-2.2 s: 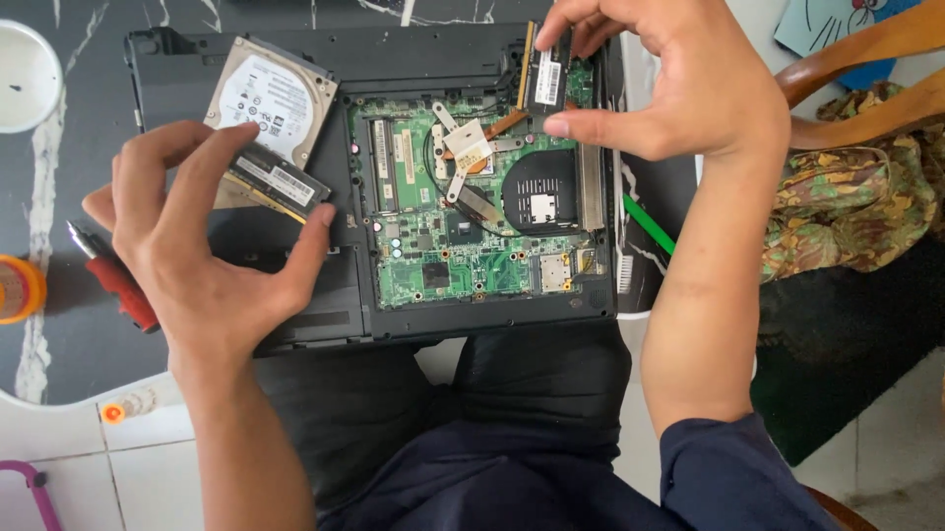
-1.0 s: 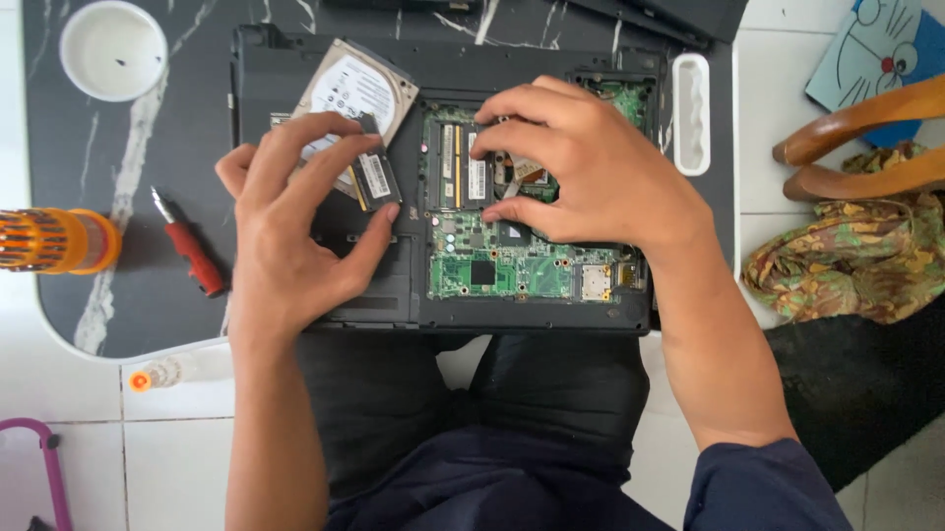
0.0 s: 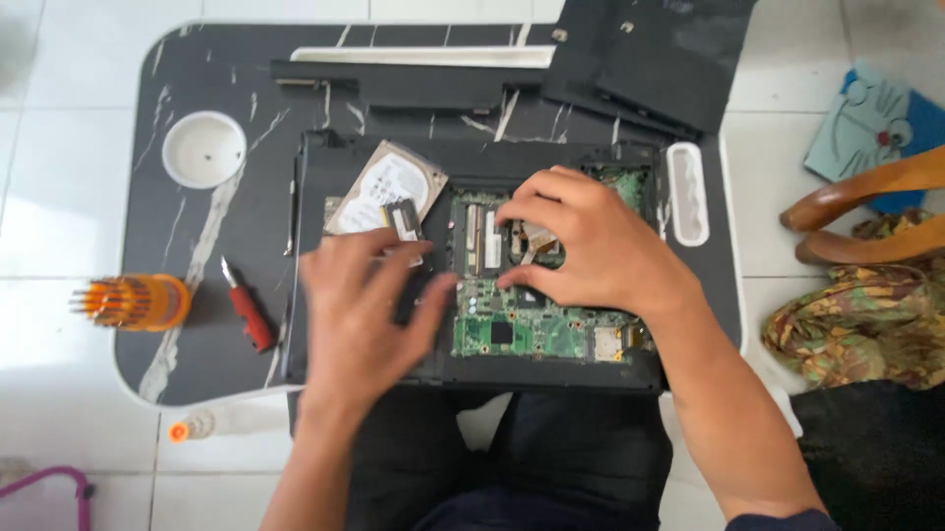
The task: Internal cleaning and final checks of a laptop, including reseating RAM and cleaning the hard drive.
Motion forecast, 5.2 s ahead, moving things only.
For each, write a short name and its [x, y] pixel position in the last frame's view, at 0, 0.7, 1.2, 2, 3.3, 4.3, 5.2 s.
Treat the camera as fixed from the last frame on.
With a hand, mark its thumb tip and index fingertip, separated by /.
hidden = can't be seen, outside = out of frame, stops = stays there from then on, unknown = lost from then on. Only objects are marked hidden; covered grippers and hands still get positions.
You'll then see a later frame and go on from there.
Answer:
left hand: [446, 280]/[432, 247] [477, 268]/[444, 221] [453, 292]/[399, 206] [495, 274]/[456, 257] [495, 270]/[462, 260] [494, 285]/[477, 252] [510, 321]/[502, 288]
right hand: [503, 286]/[500, 223] [533, 241]/[503, 225] [531, 246]/[510, 225] [523, 241]/[506, 224] [517, 238]/[505, 220] [516, 274]/[508, 227] [552, 306]/[553, 298]

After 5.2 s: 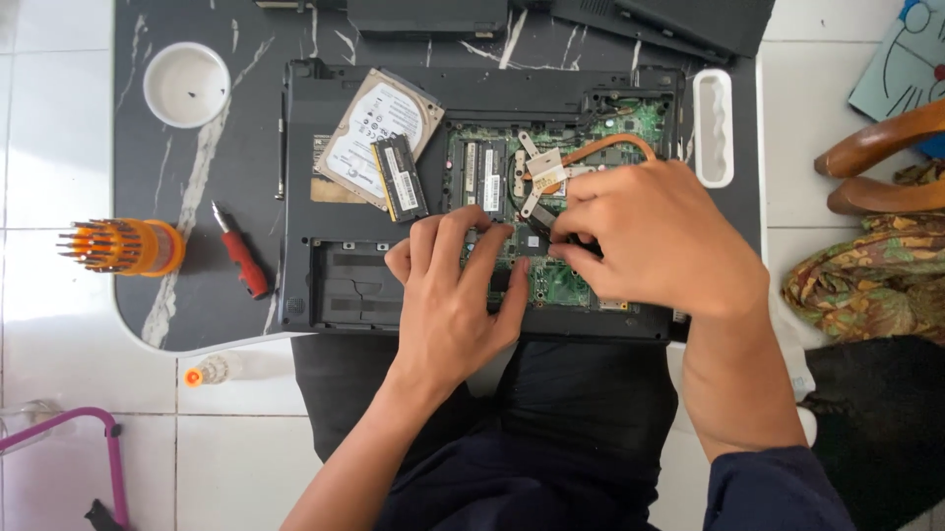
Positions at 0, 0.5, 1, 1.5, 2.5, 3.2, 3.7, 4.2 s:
thin black cable: [534, 226] [540, 232] [549, 231] [575, 247] [575, 247] [580, 250] stops
left hand: [520, 262]/[511, 225] [546, 285]/[541, 239] [550, 282]/[553, 234] [565, 276]/[572, 237] [623, 324]/[592, 251] [638, 324]/[608, 247] [667, 325]/[624, 246] [650, 328]/[623, 255]
right hand: [567, 248]/[568, 239] [581, 256]/[584, 254] [624, 247]/[615, 247] [618, 254]/[611, 244] [644, 256]/[626, 245] [666, 239]/[639, 236] [697, 209]/[655, 205] [664, 255]/[645, 250]

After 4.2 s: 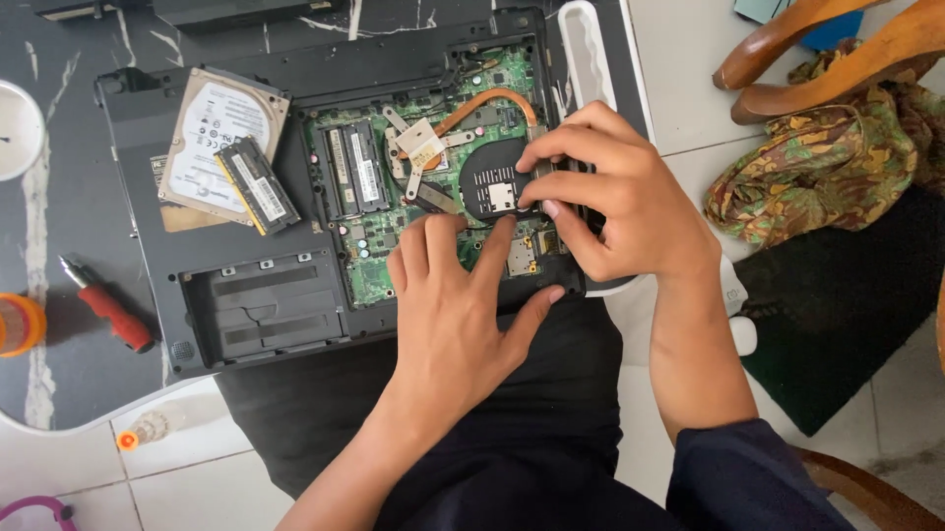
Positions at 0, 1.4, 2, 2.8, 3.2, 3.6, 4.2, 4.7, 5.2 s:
left hand: [556, 289]/[512, 218] [509, 275]/[485, 224] [502, 273]/[483, 241] [506, 286]/[478, 236] [514, 286]/[483, 239] [517, 284]/[477, 222] [517, 283]/[484, 233] [510, 287]/[483, 240] [519, 287]/[483, 243]
right hand: [556, 208]/[533, 208] [514, 230]/[509, 221] [537, 230]/[515, 243] [534, 235]/[520, 240] [552, 216]/[523, 225] [534, 226]/[508, 222] [528, 229]/[508, 227] [539, 224]/[517, 241] [537, 232]/[522, 241]

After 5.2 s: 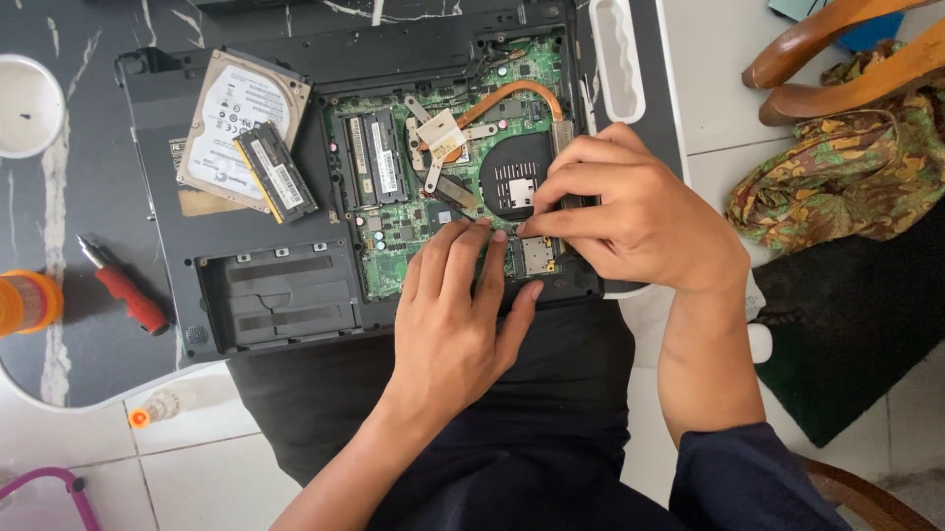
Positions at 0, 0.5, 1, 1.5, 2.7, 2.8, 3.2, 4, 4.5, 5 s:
thin black cable: [505, 226] [502, 231] [511, 222] [509, 222] [450, 215] [454, 210] [466, 215] [466, 214] [473, 211] [475, 219]
left hand: [534, 282]/[499, 236] [530, 279]/[498, 236] [541, 277]/[510, 225] [556, 289]/[518, 225] [381, 222]/[354, 171] [389, 206]/[361, 147] [394, 196]/[371, 111] [477, 258]/[473, 224] [484, 257]/[479, 210] [500, 263]/[492, 222]
right hand: [555, 226]/[540, 236] [593, 191]/[563, 199] [561, 232]/[541, 228] [558, 220]/[535, 220] [496, 230]/[479, 222] [499, 220]/[485, 219] [534, 213]/[503, 227] [527, 225]/[509, 232] [536, 216]/[513, 213] [548, 224]/[524, 230]

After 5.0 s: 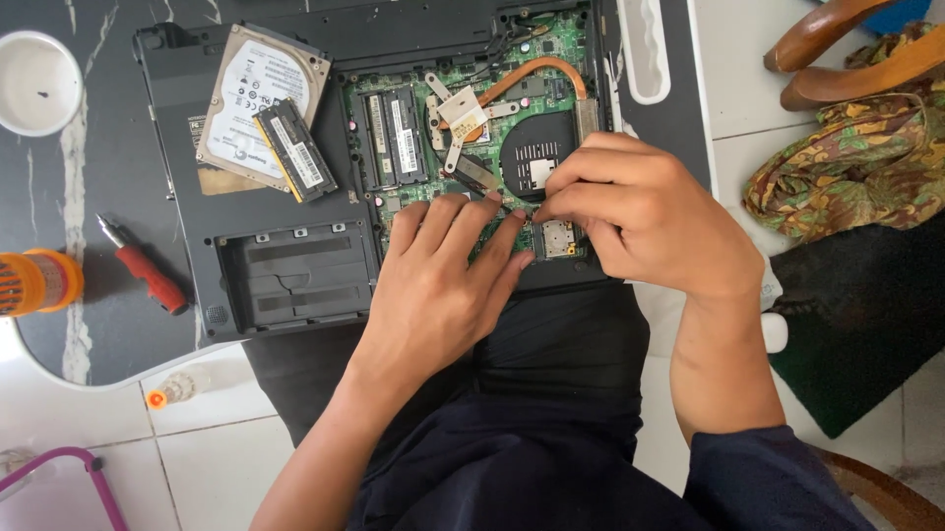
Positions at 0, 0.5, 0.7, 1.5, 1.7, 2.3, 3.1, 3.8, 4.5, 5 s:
left hand: [523, 250]/[516, 208] [550, 271]/[525, 209] [551, 267]/[529, 207] [582, 281]/[535, 209] [582, 285]/[540, 205] [579, 284]/[538, 204] [582, 285]/[541, 204] [584, 287]/[544, 203] [581, 289]/[541, 207] [575, 291]/[544, 203]
right hand: [573, 210]/[549, 216] [585, 209]/[567, 213] [584, 212]/[566, 214] [591, 111]/[545, 109] [557, 23]/[529, 18] [547, 26]/[551, 30] [567, 55]/[544, 41] [608, 106]/[551, 39] [589, 87]/[547, 40] [587, 66]/[541, 39]

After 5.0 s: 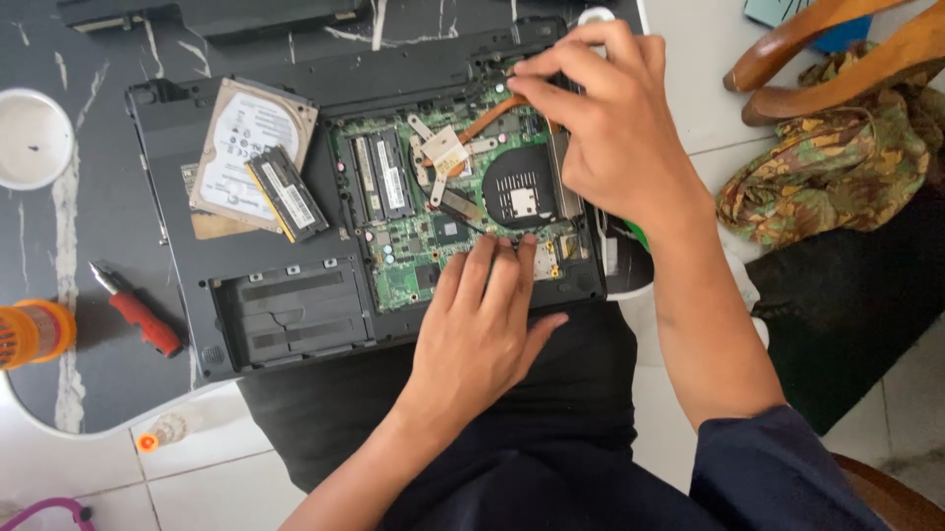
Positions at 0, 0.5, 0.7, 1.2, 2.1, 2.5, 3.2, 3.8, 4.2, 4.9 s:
thin black cable: [475, 229] [474, 220] [474, 220] [474, 220] [474, 220] [474, 220] [474, 220] [450, 216] [456, 217] [471, 223]
left hand: [560, 312]/[525, 231] [508, 307]/[489, 238] [429, 254]/[399, 202] [386, 231]/[354, 186] [352, 259]/[305, 219] [367, 259]/[329, 222] [401, 228]/[387, 193] [448, 246]/[444, 219] [493, 276]/[457, 218] [497, 276]/[461, 216]
right hand: [555, 106]/[512, 84] [562, 101]/[518, 79] [544, 158]/[511, 149] [502, 212]/[488, 208] [411, 213]/[403, 168] [426, 222]/[387, 147] [470, 240]/[487, 213] [484, 220]/[492, 220] [497, 224]/[517, 218] [519, 229]/[512, 226]

